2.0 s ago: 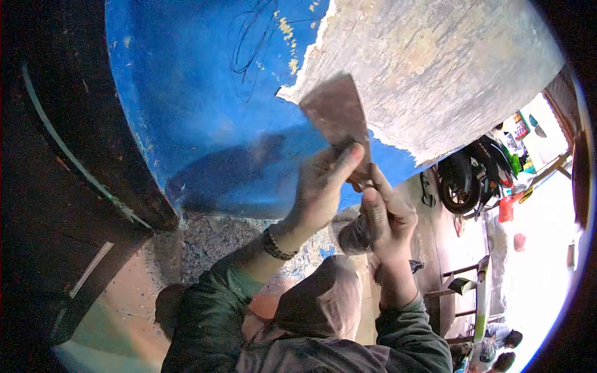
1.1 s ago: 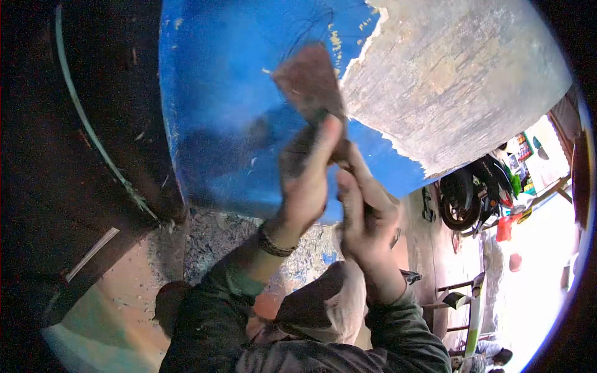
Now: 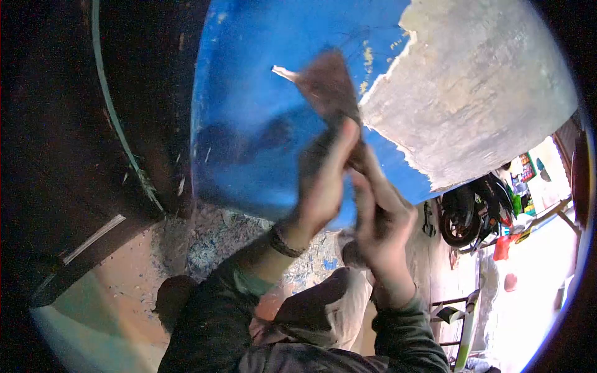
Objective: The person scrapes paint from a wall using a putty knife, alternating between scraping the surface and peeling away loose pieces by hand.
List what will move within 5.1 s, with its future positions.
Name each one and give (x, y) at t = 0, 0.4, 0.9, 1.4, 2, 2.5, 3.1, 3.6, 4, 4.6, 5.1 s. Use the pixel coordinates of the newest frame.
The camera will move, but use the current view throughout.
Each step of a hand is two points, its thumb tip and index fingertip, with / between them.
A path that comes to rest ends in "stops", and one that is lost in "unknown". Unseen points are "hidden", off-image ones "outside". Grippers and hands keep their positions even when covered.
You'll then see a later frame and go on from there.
metal putty knife with wooden handle: (336, 101) (334, 103) (255, 70) (269, 77) (322, 109) (362, 157) (364, 147) (360, 120) (345, 105) (343, 121) (365, 145)
left hand: (341, 124)/(352, 143) (338, 121)/(351, 143) (268, 95)/(282, 118) (282, 104)/(293, 130) (333, 137)/(336, 141) (363, 171)/(370, 183) (361, 157)/(367, 174) (364, 139)/(360, 158) (349, 138)/(335, 115) (352, 159)/(335, 120) (376, 158)/(374, 177)
right hand: (358, 180)/(368, 145) (352, 180)/(360, 148) (292, 147)/(295, 115) (294, 158)/(303, 121) (345, 178)/(335, 145) (355, 215)/(360, 191) (366, 216)/(370, 191) (359, 199)/(361, 174) (369, 195)/(362, 168) (358, 202)/(357, 174) (372, 218)/(371, 193)

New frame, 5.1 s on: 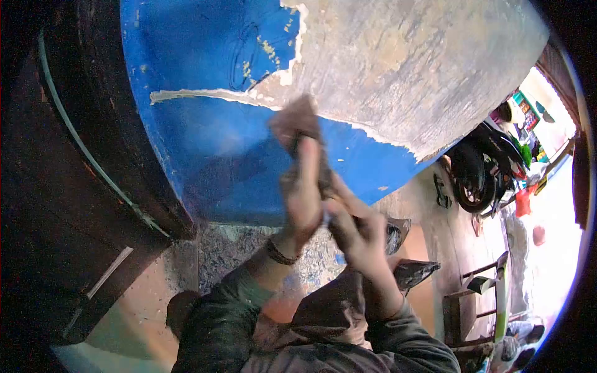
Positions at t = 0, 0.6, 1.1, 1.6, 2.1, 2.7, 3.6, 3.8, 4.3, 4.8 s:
metal putty knife with wooden handle: (303, 133) (305, 109) (314, 94) (301, 52) (249, 147) (259, 145) (250, 124) (247, 141) (259, 125) (278, 130)
left hand: (312, 143)/(324, 163) (318, 129)/(330, 165) (322, 111)/(347, 138) (315, 68)/(331, 92) (254, 172)/(266, 193) (249, 193)/(252, 178) (231, 178)/(240, 170) (231, 186)/(242, 182) (245, 182)/(252, 172) (266, 183)/(278, 186)
right hand: (330, 205)/(329, 180) (327, 181)/(327, 154) (341, 165)/(339, 138) (336, 135)/(328, 103) (316, 175)/(306, 165) (272, 164)/(243, 165) (245, 134)/(229, 152) (234, 144)/(218, 160) (252, 127)/(228, 150) (267, 123)/(243, 140)

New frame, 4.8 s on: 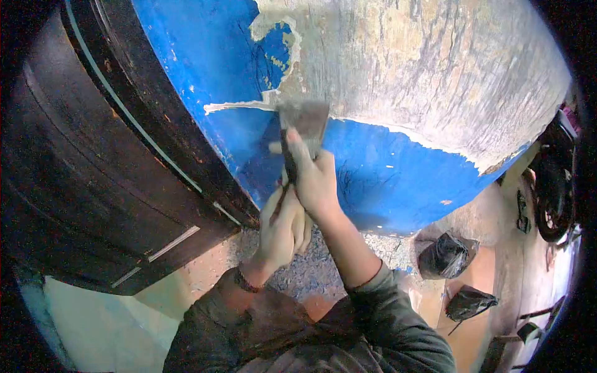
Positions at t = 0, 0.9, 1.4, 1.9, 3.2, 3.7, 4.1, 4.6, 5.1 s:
metal putty knife with wooden handle: (305, 135) (305, 127) (304, 95) (316, 145) outside (285, 15) (288, 38) (296, 5) (302, 20)
left hand: (292, 184)/(306, 188) (288, 174)/(304, 188) (287, 161)/(309, 181) (300, 194)/(319, 212) (310, 145)/(290, 97) (284, 143)/(274, 104) (200, 69)/(197, 42) (221, 67)/(209, 42) (207, 62)/(195, 36)
right hand: (289, 130)/(275, 144) (288, 118)/(273, 138) (285, 93)/(269, 117) (308, 163)/(305, 165) unknown

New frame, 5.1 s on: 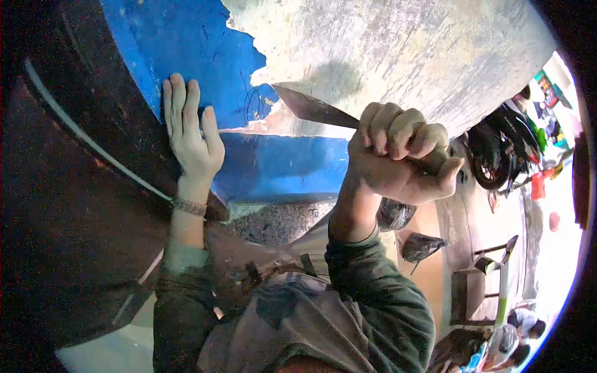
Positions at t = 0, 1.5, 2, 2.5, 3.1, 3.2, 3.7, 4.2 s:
metal putty knife with wooden handle: (328, 114) (341, 159) (328, 146) (334, 149) (323, 156) (333, 159) (321, 159) (306, 138)
left hand: (203, 105)/(190, 79) (198, 7)/outside (198, 22)/outside (197, 32)/outside unknown
right hand: (468, 170)/(416, 155) (446, 221)/(399, 208) (431, 183)/(389, 178) (424, 212)/(394, 192) (417, 203)/(377, 189) (424, 218)/(387, 199) (421, 209)/(379, 192) (423, 175)/(370, 167)

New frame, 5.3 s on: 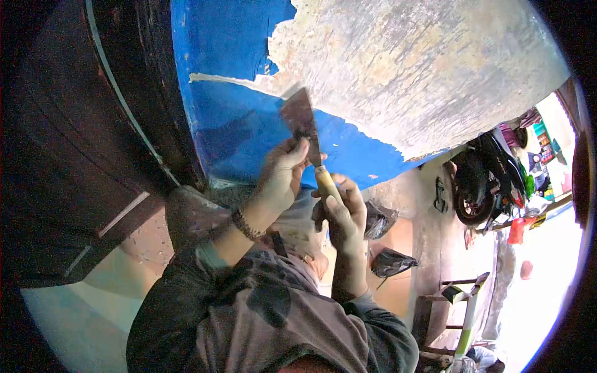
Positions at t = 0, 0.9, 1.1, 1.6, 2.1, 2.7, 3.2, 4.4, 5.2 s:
metal putty knife with wooden handle: (308, 133) (280, 86) (317, 102) (281, 80) (306, 62) (301, 115) (264, 96) (286, 105) (251, 95)
left hand: (302, 136)/(312, 137) (331, 144)/(298, 94) (343, 173)/(318, 114) (319, 159)/(296, 101) (345, 141)/(312, 76) (340, 194)/(316, 133) (315, 179)/(292, 119) (306, 179)/(289, 116) (282, 155)/(265, 109)
right hand: (333, 195)/(328, 175) (326, 142)/(313, 126) (356, 159)/(337, 138) (327, 144)/(314, 121) (356, 117)/(340, 99) (345, 166)/(328, 153) (293, 154)/(292, 128) (310, 142)/(298, 127) (276, 140)/(266, 122)

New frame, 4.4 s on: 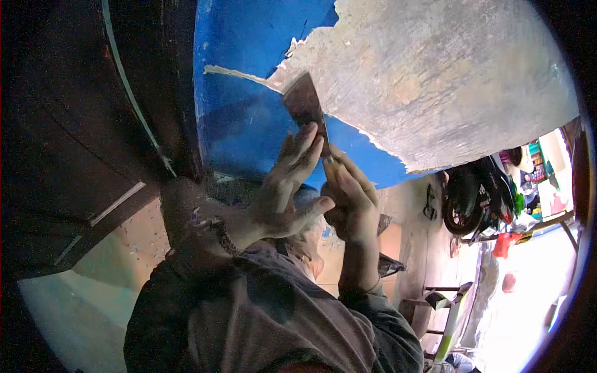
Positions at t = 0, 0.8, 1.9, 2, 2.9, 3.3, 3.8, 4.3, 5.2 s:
metal putty knife with wooden handle: (311, 114) (275, 99) (288, 113) (270, 98) (283, 120) (270, 110) (258, 108) (257, 91) (264, 96)
left hand: (325, 192)/(315, 128) (303, 165)/(288, 115) (301, 200)/(298, 144) (299, 192)/(292, 139) (308, 198)/(295, 138) (302, 188)/(285, 132) (288, 182)/(272, 132) (294, 174)/(274, 118) (289, 180)/(275, 126)
right hand: (331, 155)/(317, 137) (299, 150)/(286, 128) (312, 169)/(299, 143) (297, 154)/(287, 133) (311, 163)/(293, 142) (306, 152)/(289, 134) (294, 149)/(278, 133) (286, 135)/(275, 117) (287, 135)/(276, 116)

